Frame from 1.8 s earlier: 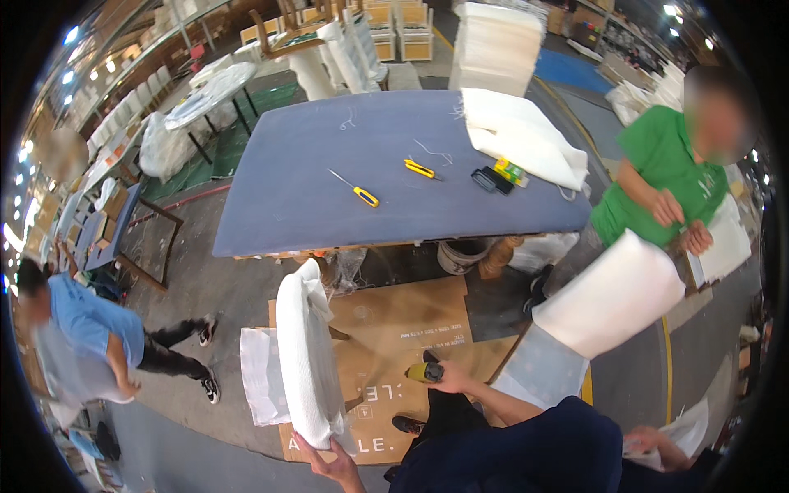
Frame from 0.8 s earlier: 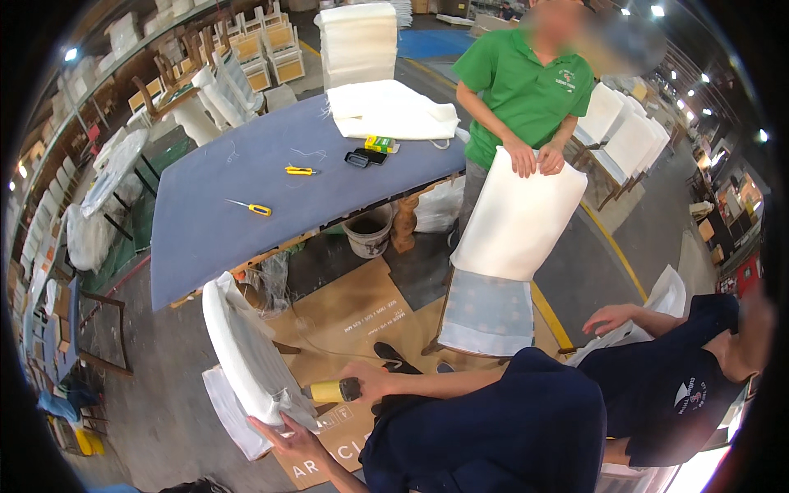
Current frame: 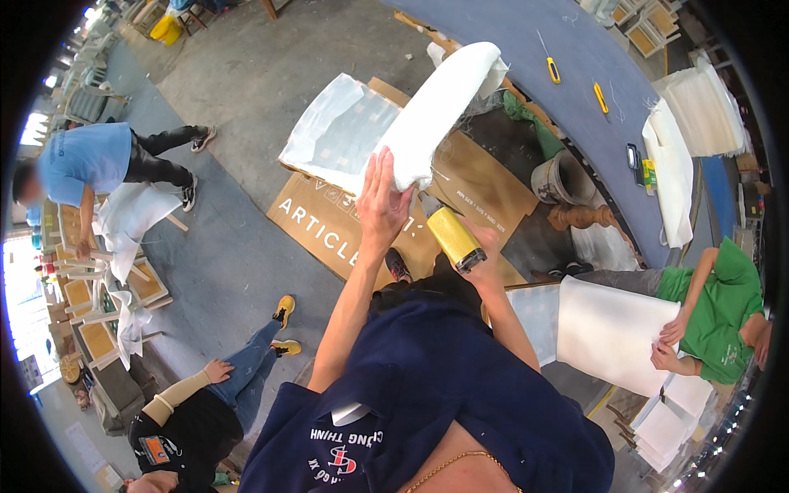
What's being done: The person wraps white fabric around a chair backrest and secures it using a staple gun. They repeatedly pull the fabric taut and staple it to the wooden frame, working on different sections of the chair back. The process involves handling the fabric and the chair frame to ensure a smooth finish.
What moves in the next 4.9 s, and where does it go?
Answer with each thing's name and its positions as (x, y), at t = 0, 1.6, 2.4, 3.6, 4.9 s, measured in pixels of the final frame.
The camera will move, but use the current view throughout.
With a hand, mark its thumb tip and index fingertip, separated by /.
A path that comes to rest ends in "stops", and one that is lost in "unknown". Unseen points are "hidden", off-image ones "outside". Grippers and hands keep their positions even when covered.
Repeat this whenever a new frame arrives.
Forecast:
wooden chair with white fabric backrest: (413, 133) (428, 109) (428, 109) (433, 104) (433, 112)
yellow and black staple gun: (452, 237) (539, 223) (602, 144) (610, 146) (610, 146)
left hand: (410, 186)/(389, 152) (407, 157)/(388, 134) (342, 188)/(320, 175) (443, 151)/(429, 120) (392, 291)/(409, 267)
right hand: (445, 242)/(449, 218) (522, 230)/(533, 224) (589, 149)/(601, 139) (449, 121)/(445, 115) (460, 153)/(459, 157)

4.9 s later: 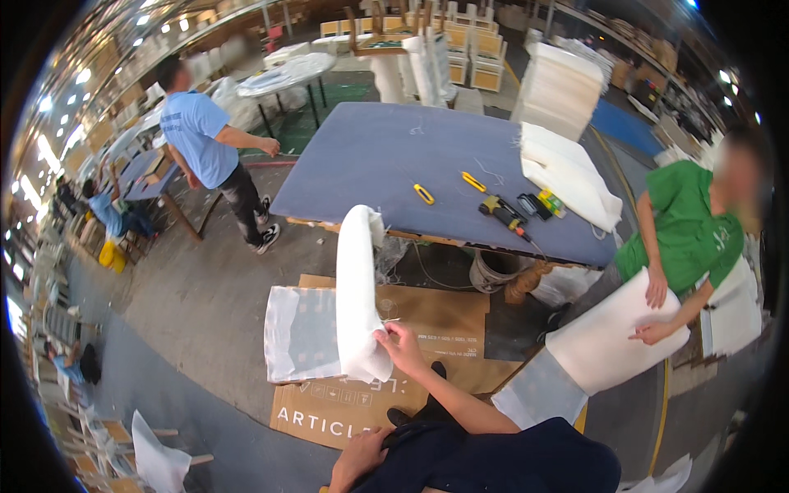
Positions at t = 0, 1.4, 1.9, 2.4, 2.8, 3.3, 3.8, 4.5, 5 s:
left hand: (388, 453)/(391, 430) (380, 341)/(363, 324) (379, 347)/(375, 332) (383, 346)/(377, 334) (381, 348)/(379, 336) (381, 344)/(382, 330) (381, 341)/(382, 328) (379, 347)/(350, 325) (369, 362)/(341, 348)
right hand: (376, 334)/(380, 334) (376, 314)/(377, 328) (381, 307)/(386, 323) (380, 304)/(381, 325) (384, 306)/(375, 325) (381, 302)/(376, 316) (385, 297)/(377, 318) (384, 304)/(369, 318) (445, 254)/(446, 254)

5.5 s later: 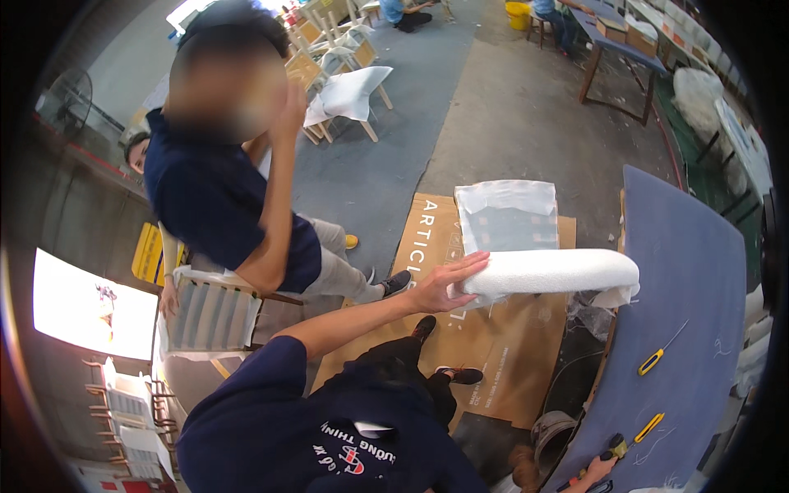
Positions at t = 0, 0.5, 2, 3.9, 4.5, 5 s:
wooden chair with white fabric backrest: (530, 265) (528, 260) (538, 254) (556, 258) (559, 261) (563, 259)
yellow and black staple gun: (605, 457) (520, 405) (481, 339) (631, 419) stops
left hand: (471, 295)/(487, 260) (486, 296)/(502, 261) (473, 286)/(484, 253) (475, 292)/(502, 273) (532, 258)/(539, 242) (527, 271)/(539, 243)
right hand: (604, 450)/(622, 451) (517, 396)/(524, 395) (465, 346)/(482, 340) (517, 288)/(498, 286) (514, 290)/(494, 287) (521, 290)/(498, 283)

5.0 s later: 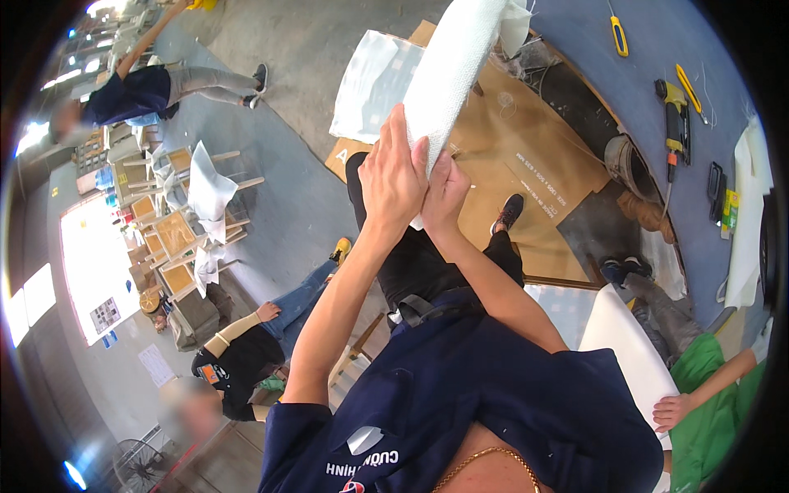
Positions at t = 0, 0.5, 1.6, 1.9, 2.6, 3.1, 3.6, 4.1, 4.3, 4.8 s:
wooden chair with white fabric backrest: (434, 84) (433, 90) (435, 76) (432, 83) (428, 85) (424, 90) (427, 99) (424, 106) (425, 105) (416, 116)
yellow and black staple gun: (674, 117) (674, 117) (672, 117) (628, 169) (486, 211) (478, 218) (481, 220) (479, 226) (478, 225) (523, 211)
left hand: (422, 138)/(397, 107) (416, 169)/(391, 130) (427, 180)/(408, 136) (432, 173)/(414, 131) (425, 174)/(416, 135) (423, 180)/(417, 137) (426, 189)/(389, 159) (429, 193)/(384, 165) (434, 190)/(387, 164) (394, 241)/(352, 228)
right hand: (444, 152)/(425, 170) (446, 156)/(427, 168) (670, 132)/(681, 106) (622, 164)/(622, 153) (477, 209)/(479, 196) (471, 218)/(470, 203) (476, 219)/(477, 210) (475, 221)/(478, 215) (475, 219)/(478, 213) (516, 211)/(524, 196)

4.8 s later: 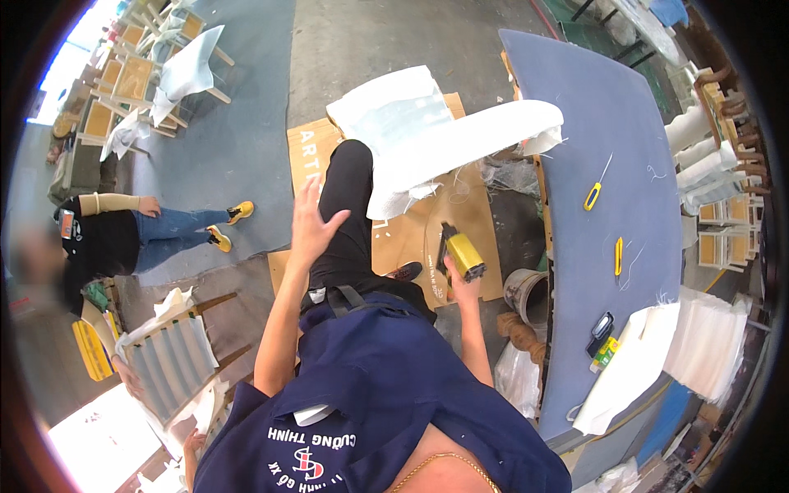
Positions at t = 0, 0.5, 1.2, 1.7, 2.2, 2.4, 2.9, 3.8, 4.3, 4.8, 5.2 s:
wooden chair with white fabric backrest: (438, 138) (438, 138) (448, 128) (458, 131) (459, 171) (448, 169) (397, 167) (404, 168) (399, 173) (410, 153) (413, 191)
yellow and black staple gun: (460, 254) (515, 266) (569, 278) hidden hidden hidden hidden (596, 249) stops
left hand: (344, 213)/(319, 179) (337, 254)/(326, 239) (434, 178)/(429, 140) (434, 172)/(423, 136) (474, 208)/(459, 183) (468, 195)/(453, 168) (378, 210)/(361, 180) (460, 176)/(452, 143) (487, 179)/(502, 148) (497, 180)/(509, 160) (456, 160)/(452, 164)
right hand: (443, 258)/(453, 253) (451, 359)/(468, 355) (562, 273)/(565, 273) (584, 224)/(588, 220) (546, 108)/(536, 108) (541, 93)/(531, 96) (496, 127)/(487, 122) (507, 164)/(497, 165) (513, 171)/(501, 173) (499, 188)/(484, 188) (488, 168)/(464, 173)

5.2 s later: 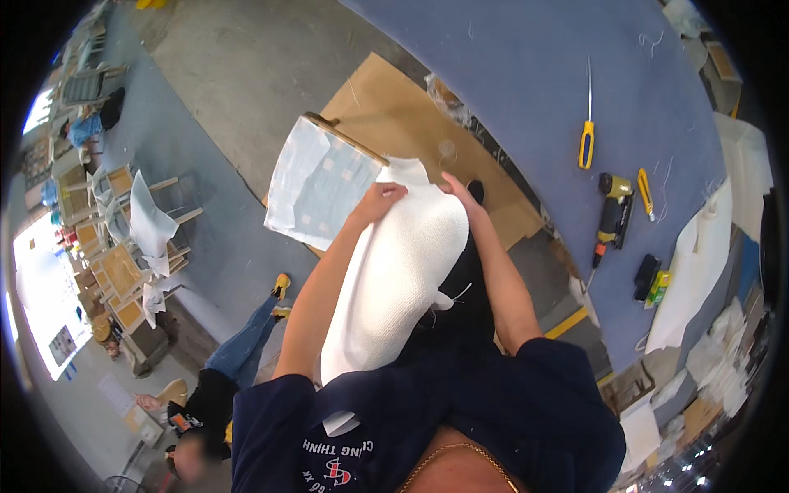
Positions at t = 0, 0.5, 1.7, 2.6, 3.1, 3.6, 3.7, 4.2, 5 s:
wooden chair with white fabric backrest: (382, 253) (377, 248) (351, 248) (342, 239) (343, 237) (365, 243) (368, 257) (361, 275) (354, 269)
yellow and black staple gun: (611, 212) (611, 212) (546, 222) (425, 222) (444, 221) (635, 233) (621, 235) (620, 220) (620, 220)
left hand: (402, 193)/(402, 192) (402, 198)/(383, 184) (391, 212)/(385, 186) (390, 210)/(387, 183) (393, 201)/(388, 174) (386, 172)/(391, 182) (370, 208)/(376, 210) (343, 286)/(337, 299) (305, 355)/(317, 342)
right hand: (441, 173)/(422, 189) (414, 200)/(409, 204) (518, 223)/(526, 218) (419, 228)/(412, 223) (432, 229)/(430, 225) (615, 225)/(631, 207) (605, 223)/(625, 205) (628, 188)/(639, 175) (600, 126)/(602, 115)

